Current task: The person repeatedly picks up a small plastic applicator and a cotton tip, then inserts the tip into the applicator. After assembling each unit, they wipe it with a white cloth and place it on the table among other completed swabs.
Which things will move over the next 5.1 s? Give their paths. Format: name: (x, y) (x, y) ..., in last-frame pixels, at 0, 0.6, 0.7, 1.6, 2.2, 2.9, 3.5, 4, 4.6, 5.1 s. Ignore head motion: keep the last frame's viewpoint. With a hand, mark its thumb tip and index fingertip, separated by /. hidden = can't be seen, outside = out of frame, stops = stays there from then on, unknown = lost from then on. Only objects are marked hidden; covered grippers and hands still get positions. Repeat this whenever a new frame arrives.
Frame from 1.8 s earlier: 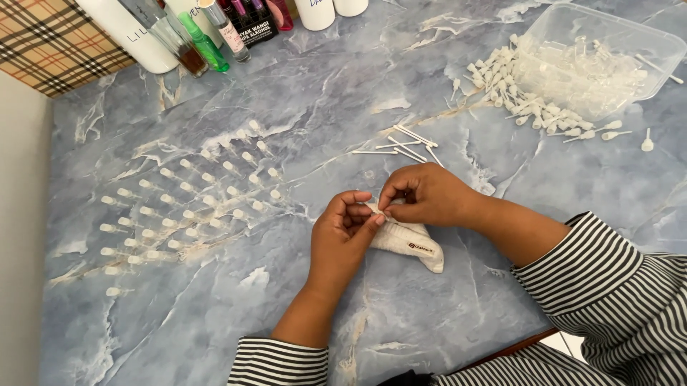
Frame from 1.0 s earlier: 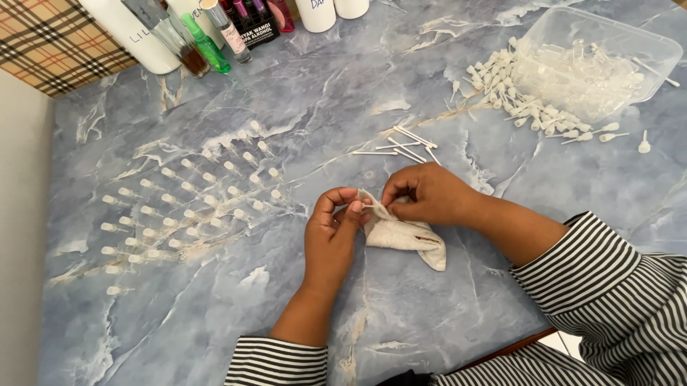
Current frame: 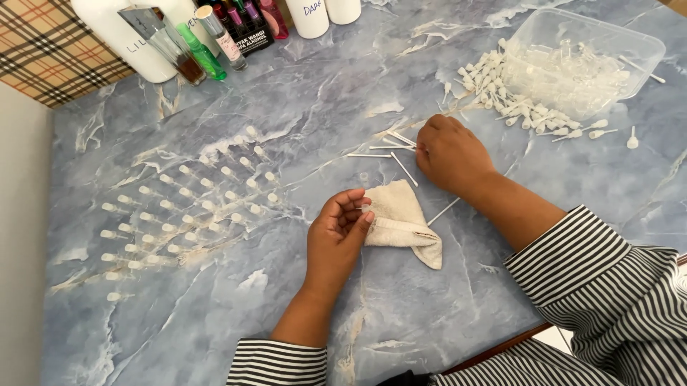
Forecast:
white cotton swab: hidden (369, 190) (371, 190) (375, 196) (374, 196) (372, 200) stops
right hand: (419, 149)/(425, 148) (393, 185)/(384, 186) (393, 186)/(384, 187) (395, 185)/(389, 188) (392, 188)/(389, 189) (381, 194)/(385, 195) (383, 193)/(388, 194) (380, 203)/(385, 202) stops

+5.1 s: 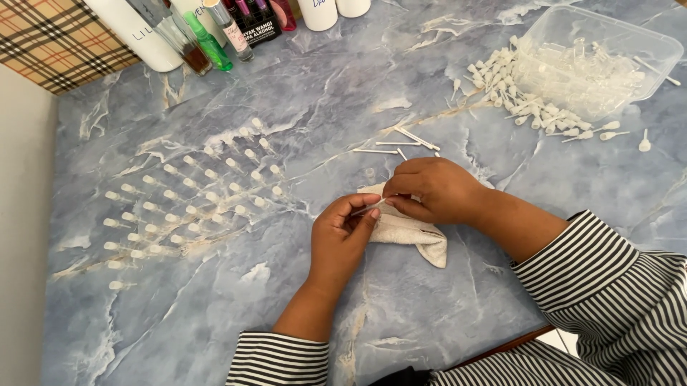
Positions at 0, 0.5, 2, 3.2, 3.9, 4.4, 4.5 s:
white cotton swab: (379, 202) (379, 202) (380, 202) (386, 199) (394, 193) (417, 162) (417, 161)
right hand: (387, 198)/(392, 197) (387, 198)/(392, 196) (390, 198)/(391, 195) (394, 196)/(395, 193) (400, 193)/(401, 188) (425, 162)/(426, 161) (424, 163)/(425, 159)

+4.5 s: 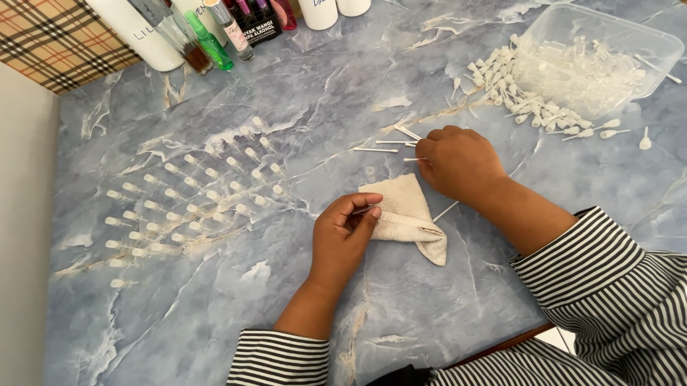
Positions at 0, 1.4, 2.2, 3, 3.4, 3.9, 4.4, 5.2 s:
small clear vial: (365, 208) (385, 145) (377, 171) (377, 181) (376, 180) (376, 177) stops
white cotton swab: (416, 160) hidden hidden (466, 159) stops
white applicator cap: hidden (400, 124) (390, 166) hidden hidden (373, 169) (375, 165) (385, 160)
left hand: (377, 208)/(379, 198) (391, 181)/(370, 139) (379, 181)/(377, 147) (380, 189)/(381, 150) (381, 189)/(379, 151) (384, 182)/(362, 143) (378, 180)/(364, 141) (385, 178)/(378, 157)
right hand: (424, 162)/(425, 158) (401, 146)/(403, 136) (394, 167)/(394, 161) (385, 180)/(388, 180) (383, 177)/(385, 182) (388, 178)/(378, 164) (387, 185)/(376, 159) (381, 178)/(373, 160)

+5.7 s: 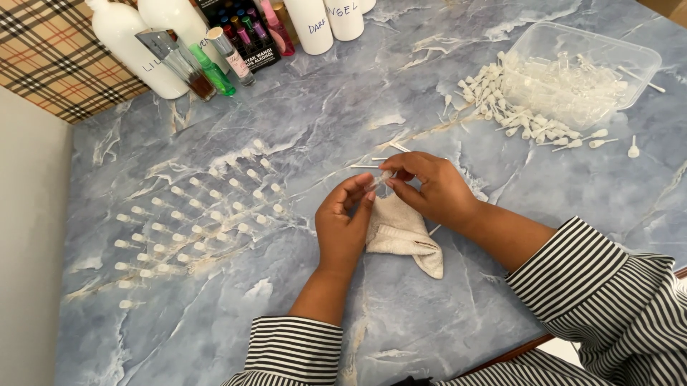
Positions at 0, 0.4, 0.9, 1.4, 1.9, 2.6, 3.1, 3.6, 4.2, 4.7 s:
small clear vial: (377, 182) (379, 186) (377, 191) (378, 185) (371, 182) (376, 183) (379, 186) (374, 182) (379, 186) (281, 232)
white applicator cap: (386, 174) (374, 175) (378, 182) (382, 175) (379, 171) (373, 172) (383, 177) (372, 170) (376, 175) (276, 222)
left hand: (373, 193)/(368, 175) (381, 198)/(371, 176) (384, 195)/(374, 180) (380, 195)/(369, 174) (372, 191)/(360, 175) (377, 195)/(369, 176) (380, 195)/(367, 176) (372, 193)/(365, 172) (380, 192)/(373, 175) (287, 243)/(275, 221)
right hand: (390, 180)/(386, 167) (382, 187)/(379, 168) (383, 191)/(380, 179) (385, 188)/(381, 169) (385, 185)/(381, 164) (386, 186)/(378, 167) (385, 183)/(384, 173) (385, 188)/(376, 165) (382, 186)/(377, 170) (286, 235)/(282, 217)

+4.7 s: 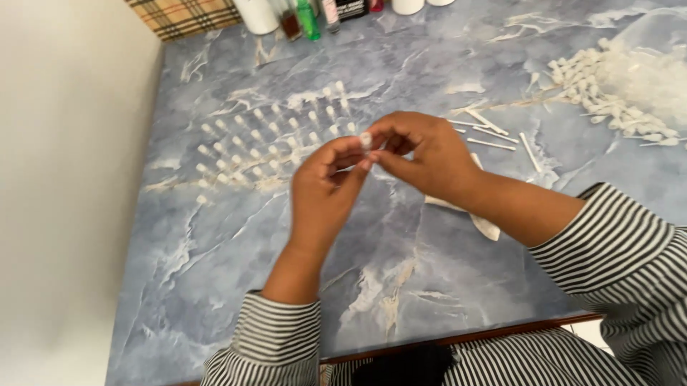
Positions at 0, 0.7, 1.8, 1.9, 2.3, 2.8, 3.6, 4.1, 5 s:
small clear vial: (367, 150) (219, 214) (218, 203) stops
white applicator cap: (365, 139) (212, 209) (213, 199) stops
left hand: (370, 161)/(363, 140) (224, 221)/(214, 211) (218, 222)/(219, 212) (218, 226)/(220, 219) (245, 219)/(250, 212) (446, 149)/(440, 124) (454, 153)/(447, 125) stops
right hand: (369, 156)/(369, 138) (234, 218)/(220, 201) (243, 213)/(232, 190) (247, 214)/(235, 192) (341, 181)/(328, 173) (435, 156)/(429, 148) stops

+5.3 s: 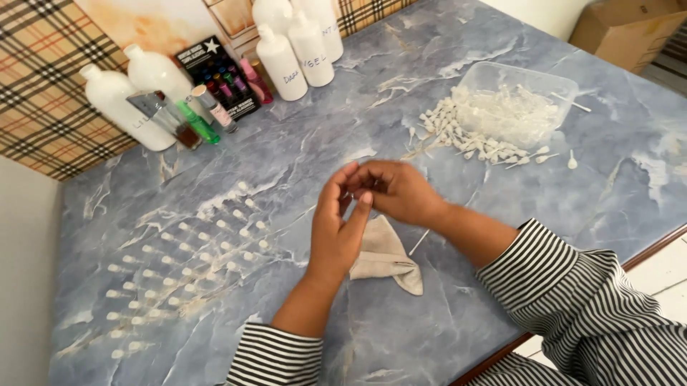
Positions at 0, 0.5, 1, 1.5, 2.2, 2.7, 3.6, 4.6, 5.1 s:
small clear vial: hidden hidden hidden hidden (477, 81) (430, 103) (351, 197) (338, 201) (333, 204)
white applicator cap: hidden hidden (483, 100) (479, 92) (474, 82) (420, 107) (368, 190) (355, 196) (352, 196)
left hand: (370, 194)/(355, 163) (470, 103)/(477, 82) (464, 104)/(464, 114) (461, 101)/(466, 110) (480, 84)/(470, 82) (427, 116)/(429, 92) (348, 208)/(339, 185) (347, 206)/(334, 185) (342, 204)/(332, 184)
right hand: (354, 194)/(349, 186) (488, 71)/(488, 68) (477, 114)/(470, 105) (481, 108)/(475, 105) (480, 97)/(476, 92) (435, 109)/(432, 102) (356, 196)/(347, 190) (349, 200)/(342, 191) (351, 199)/(341, 188)

